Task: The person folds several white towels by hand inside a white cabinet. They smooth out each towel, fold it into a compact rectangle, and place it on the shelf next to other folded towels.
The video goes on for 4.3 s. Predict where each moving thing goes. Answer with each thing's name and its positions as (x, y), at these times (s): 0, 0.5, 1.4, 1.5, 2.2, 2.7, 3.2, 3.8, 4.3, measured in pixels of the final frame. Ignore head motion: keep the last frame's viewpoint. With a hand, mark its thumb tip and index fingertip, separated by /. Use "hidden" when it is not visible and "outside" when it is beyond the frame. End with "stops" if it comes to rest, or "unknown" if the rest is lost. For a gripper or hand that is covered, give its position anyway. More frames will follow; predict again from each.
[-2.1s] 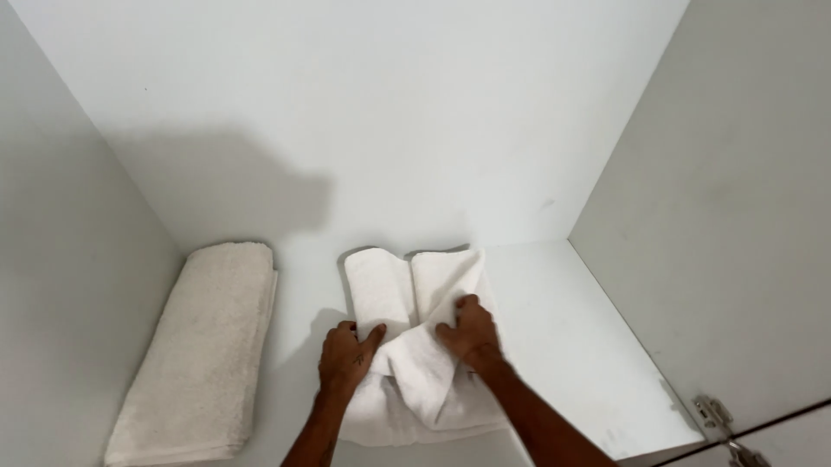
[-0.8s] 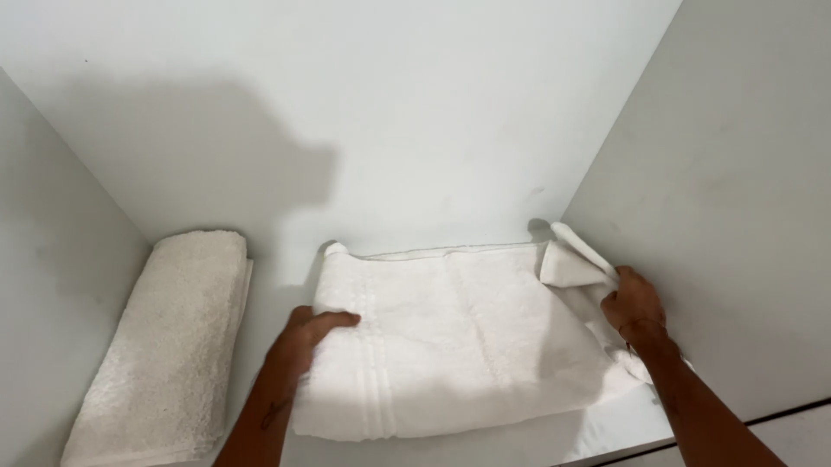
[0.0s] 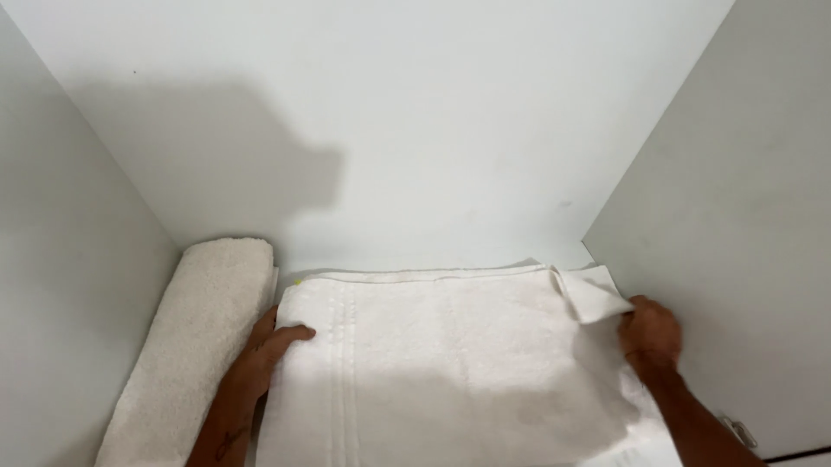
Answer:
white towel with striped border: (461, 370) (474, 377) (457, 357) (457, 358) (458, 363) (455, 364) (475, 342) (475, 347) (468, 354)
left hand: (308, 328)/(297, 313) (319, 329)/(296, 310) (302, 312)/(299, 291) (300, 313)/(301, 290) (316, 301)/(319, 293) (333, 307)/(318, 291) (411, 336)/(373, 307) (411, 362)/(388, 329) (401, 376)/(368, 335)
right hand: (622, 315)/(628, 303) (618, 311)/(640, 314) (620, 297)/(631, 284) (621, 296)/(631, 284) (595, 291)/(603, 282) (581, 279)/(588, 266) (547, 317)/(572, 294) (514, 326)/(518, 291) (557, 295)/(575, 269)

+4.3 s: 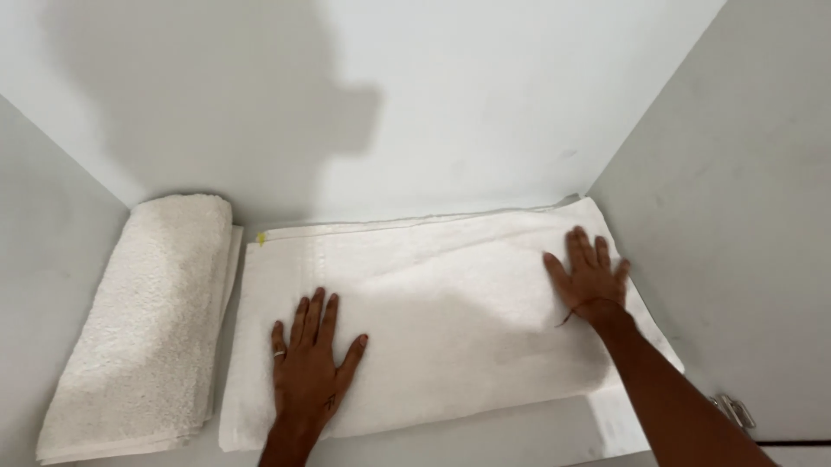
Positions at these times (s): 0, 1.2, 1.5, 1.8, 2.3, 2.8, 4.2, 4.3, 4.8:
white towel with striped border: (441, 318) (453, 309) (450, 306) (448, 312) (442, 325) (413, 325) (410, 334) (407, 332) (423, 322)
left hand: (364, 337)/(331, 292) (264, 395)/(229, 397) (259, 391)/(227, 380) (271, 384)/(240, 357) (395, 371)/(378, 324) (417, 318)/(407, 298) (461, 260)/(452, 235) (453, 259)/(453, 230) (470, 237)/(465, 226)
right hand: (545, 259)/(570, 232) (648, 315)/(671, 319) (651, 323)/(668, 323) (646, 323)/(668, 308) (617, 321)/(646, 301) (516, 338)/(525, 307) (476, 403)/(490, 353) (486, 404)/(493, 356) (523, 421)/(525, 373)

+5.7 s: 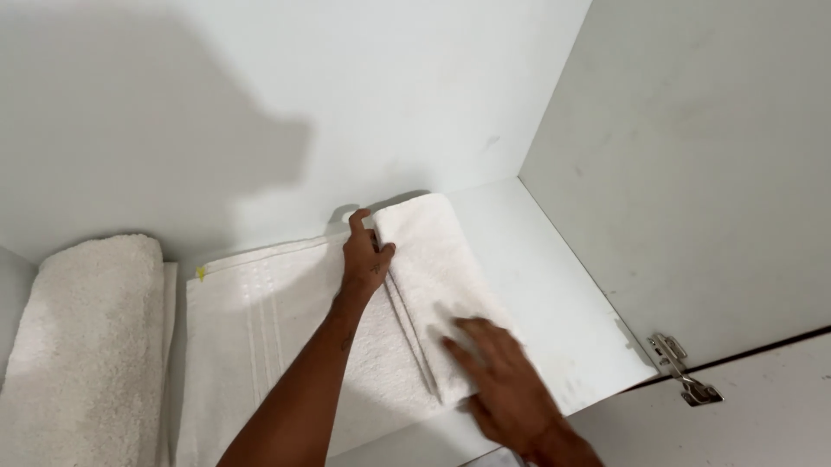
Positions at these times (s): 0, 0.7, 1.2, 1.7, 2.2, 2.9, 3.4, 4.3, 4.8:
white towel with striped border: (348, 331) (352, 329) (365, 331) (367, 345) (396, 335) (405, 309) (409, 308) (404, 331) (371, 360)
left hand: (394, 245)/(369, 216) (463, 254)/(442, 216) (268, 373)/(210, 366) (257, 394)/(230, 415) (320, 354)/(297, 297) (435, 410)/(383, 320) (386, 444)/(400, 387) (320, 411)/(349, 370) (240, 368)/(234, 346)
right hand: (467, 395)/(450, 334) (413, 402)/(412, 339) (420, 387)/(426, 336) (414, 366)/(418, 314) (413, 365)/(418, 311) (434, 386)/(414, 316) (447, 393)/(403, 327) (465, 369)/(502, 358) (400, 348)/(396, 324)

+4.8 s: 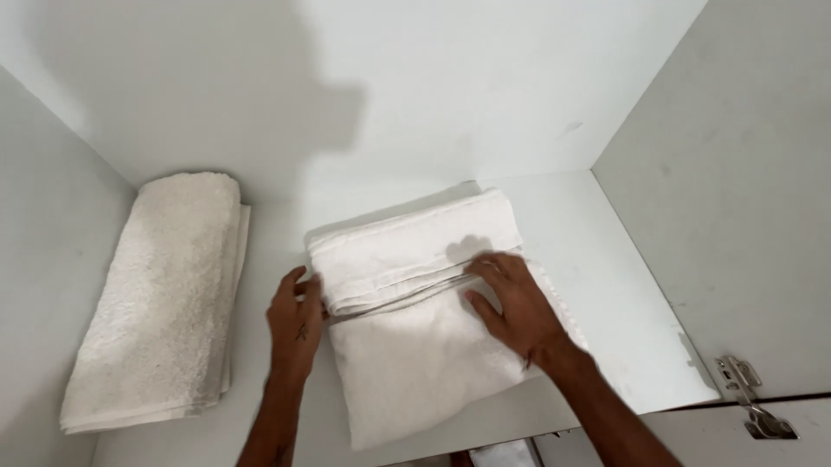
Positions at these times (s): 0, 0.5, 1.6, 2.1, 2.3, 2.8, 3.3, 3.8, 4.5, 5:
white towel with striped border: (435, 305) (425, 312) (415, 305) (421, 294) (425, 300) (429, 296) (432, 301) (438, 304) (429, 286) (425, 292)
left hand: (316, 287)/(312, 267) (336, 275)/(300, 248) (329, 274)/(312, 248) (361, 309)/(352, 296) (354, 307)/(346, 304) (360, 368)/(354, 340) (333, 419)/(352, 359) (306, 312)/(326, 318) (328, 278)/(303, 265) (329, 271)/(309, 268)
right hand: (468, 297)/(467, 275) (443, 263)/(454, 249) (449, 274)/(455, 238) (488, 287)/(484, 272) (494, 277)/(494, 270) (497, 381)/(491, 319) (548, 366)/(512, 323) (539, 326)/(540, 277) (522, 250)/(529, 291) (515, 245)/(527, 288)

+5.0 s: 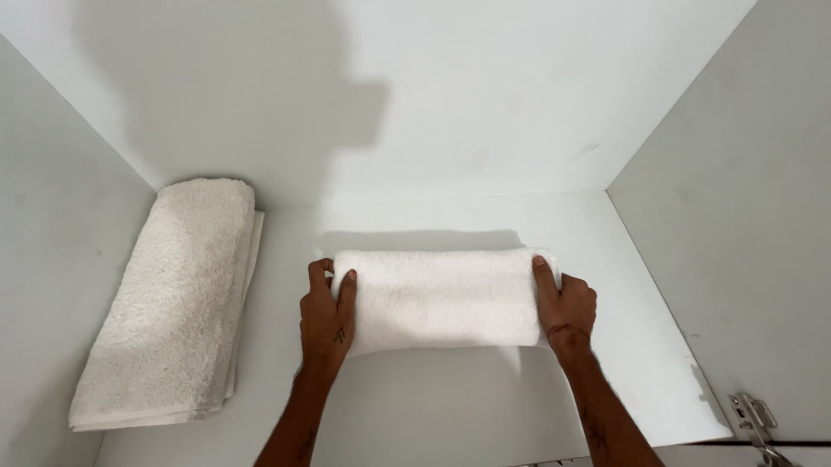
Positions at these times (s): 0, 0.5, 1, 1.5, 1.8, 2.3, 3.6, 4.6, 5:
white towel with striped border: (444, 300) (441, 302) (440, 304) (448, 314) (447, 289) (440, 305) (434, 290) (366, 278) (202, 277)
left hand: (351, 272)/(332, 267) (352, 275)/(335, 274) (426, 280)/(413, 256) (472, 308)/(420, 251) (459, 289)/(410, 237) (405, 288)/(379, 256) (350, 253)/(330, 259) (233, 281)/(252, 284) (101, 358)/(130, 356)
right hand: (537, 260)/(545, 305) (527, 269)/(540, 316) (505, 264)/(547, 244) (469, 284)/(491, 246) (456, 264)/(461, 224) (448, 282)/(458, 253) (520, 252)/(549, 258) (432, 176)/(450, 191) (280, 202)/(274, 219)

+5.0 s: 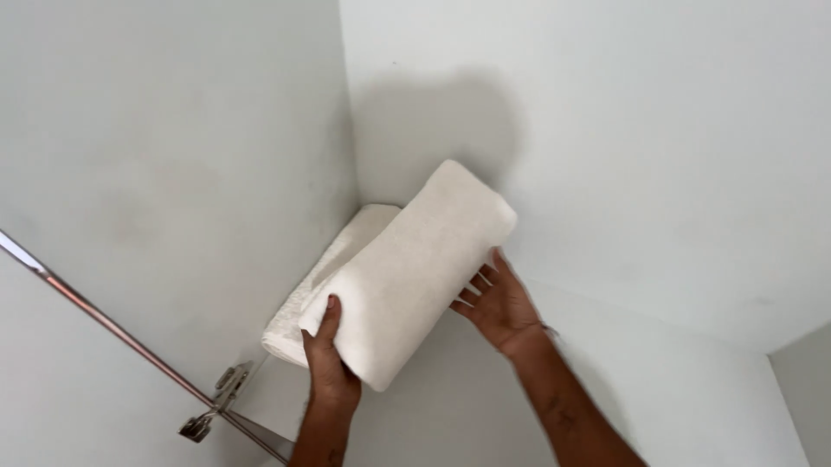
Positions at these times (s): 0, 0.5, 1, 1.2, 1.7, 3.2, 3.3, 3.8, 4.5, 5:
white towel with striped border: (409, 272) (335, 273) (328, 265) (320, 271) (325, 267) (402, 297) (409, 302) (352, 251) (332, 255) (340, 261)
left hand: (336, 297)/(330, 301) (252, 307)/(242, 321) (230, 330)/(225, 346) (228, 300)/(224, 326) (257, 296)/(251, 331) (402, 434)/(384, 400) (409, 420)/(405, 392) (332, 344)/(343, 333) (356, 337)/(323, 278) (338, 347)/(340, 291)
right hand: (497, 247)/(468, 254) (360, 241)/(395, 234) (350, 237)/(387, 225) (344, 247)/(386, 235) (337, 247)/(384, 267) (438, 253)/(436, 276) (436, 261)/(447, 282) (402, 214)/(399, 228) (385, 231)/(412, 227) (412, 216)/(424, 221)

